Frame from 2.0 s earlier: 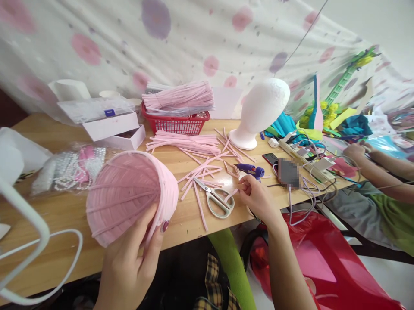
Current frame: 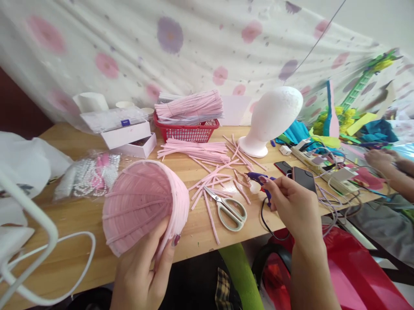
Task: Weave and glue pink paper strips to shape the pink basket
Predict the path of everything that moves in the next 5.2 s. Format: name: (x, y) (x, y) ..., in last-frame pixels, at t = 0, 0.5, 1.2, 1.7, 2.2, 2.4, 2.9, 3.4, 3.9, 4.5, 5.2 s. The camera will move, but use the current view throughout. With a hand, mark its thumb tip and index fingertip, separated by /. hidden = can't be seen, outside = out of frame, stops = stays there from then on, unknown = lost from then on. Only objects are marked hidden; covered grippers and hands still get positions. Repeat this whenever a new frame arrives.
pink woven basket: (146, 207) (158, 210) (188, 192) (169, 205) (167, 188) (170, 188) (172, 183) (170, 182) (170, 186) (181, 185) (187, 183)
left hand: (171, 240)/(172, 220) (190, 239)/(187, 216) (191, 276)/(195, 229) (176, 232)/(179, 180) (167, 215)/(177, 182) (170, 209)/(180, 183) (169, 204)/(183, 179) (164, 205)/(183, 175) (149, 184)/(153, 193) (188, 203)/(184, 168) (179, 197)/(193, 160)
right hand: (261, 180)/(261, 190) (206, 210)/(203, 194) (223, 192)/(209, 177) (199, 187)/(189, 185) (195, 173)/(188, 165) (198, 173)/(189, 168) (202, 173)/(189, 167) (200, 172)/(186, 164) (205, 184)/(204, 186) (212, 194)/(213, 198) (216, 192)/(218, 194)

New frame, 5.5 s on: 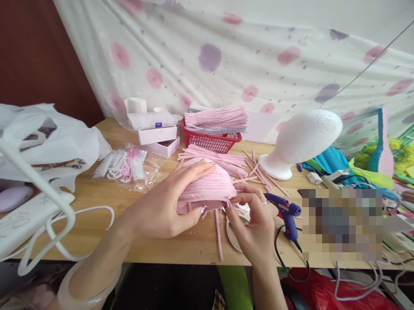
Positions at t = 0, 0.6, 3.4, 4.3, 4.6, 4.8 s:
pink woven basket: (204, 186) (202, 185) (176, 175) stops
blue hot glue gun: (286, 211) (286, 211) (257, 217) (239, 205) (238, 205) (236, 205)
left hand: (198, 202)/(213, 165) (238, 203)/(229, 193) (169, 180)/(171, 183) (172, 176)/(174, 180) stops
right hand: (229, 201)/(232, 204) (224, 212)/(224, 211) (240, 217)/(234, 227) (229, 198)/(225, 217) (228, 199)/(227, 225) (226, 199)/(219, 218)

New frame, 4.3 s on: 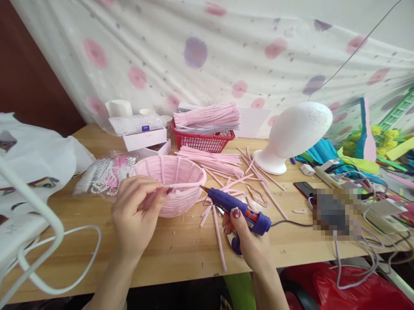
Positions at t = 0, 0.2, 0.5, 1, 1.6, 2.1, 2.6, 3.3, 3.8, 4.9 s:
blue hot glue gun: (239, 214) (238, 214) (236, 216) (231, 219) (223, 223) (229, 222) (231, 221) (232, 214) (235, 212) (276, 207)
left hand: (163, 187)/(165, 192) (164, 187)/(165, 192) (165, 187)/(166, 191) (164, 186)/(166, 191) (164, 187)/(165, 192) (164, 187)/(166, 192) (163, 187)/(164, 193) (159, 188)/(160, 193) (157, 188)/(158, 193) (149, 189)/(150, 194)
right hand: (227, 205)/(225, 225) (226, 207)/(228, 234) (225, 209)/(218, 227) unknown

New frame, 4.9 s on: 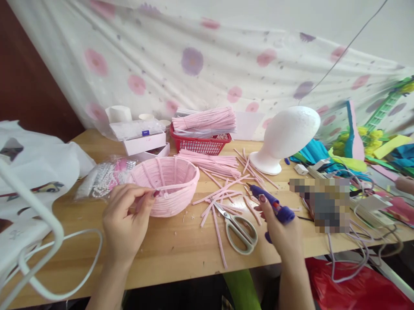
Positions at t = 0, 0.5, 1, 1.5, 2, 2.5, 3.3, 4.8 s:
pink woven basket: (162, 186) (169, 188) (165, 191) (165, 190) (168, 191) (178, 200) (187, 207) (193, 207)
blue hot glue gun: (272, 205) (295, 217) (320, 230) (285, 204) (286, 210) stops
left hand: (152, 191)/(153, 196) (155, 197)/(156, 202) (151, 203)/(151, 207) (154, 204)/(152, 209) (153, 202)/(154, 208) (146, 201)/(159, 200) (154, 209)/(164, 210) (177, 212)/(191, 204)

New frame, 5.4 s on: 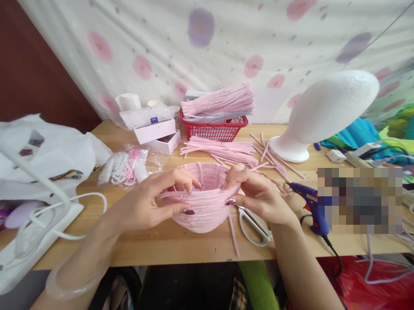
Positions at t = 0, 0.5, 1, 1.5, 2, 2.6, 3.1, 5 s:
pink woven basket: (199, 198) (200, 197) (198, 199) (196, 199) (199, 198) (204, 197) (190, 186) (197, 204)
left hand: (185, 201)/(188, 195) (186, 201)/(177, 196) (184, 205)/(215, 193) (183, 205)/(215, 195) (189, 207)/(190, 202) (185, 201)/(182, 191) (175, 197)/(175, 202) unknown
right hand: (227, 202)/(225, 192) (228, 201)/(228, 190) (226, 204)/(226, 193) (226, 205)/(227, 192) (228, 204)/(231, 191) (232, 200)/(237, 192) (226, 185)/(234, 165) unknown

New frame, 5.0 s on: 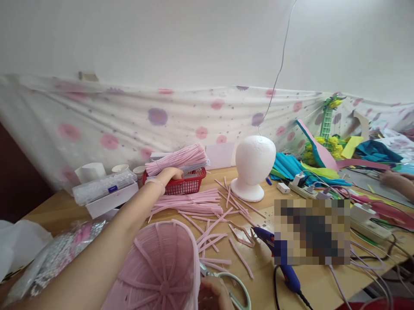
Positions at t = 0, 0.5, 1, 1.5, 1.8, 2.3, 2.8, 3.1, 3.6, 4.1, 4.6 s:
blue hot glue gun: (275, 250) (275, 250) (275, 250) (274, 235) (260, 239) (252, 244) (248, 252) (256, 261) outside outside (222, 308)
translucent glue stick: hidden hidden hidden (212, 182) (242, 215) (296, 237) (354, 293) outside hidden outside outside

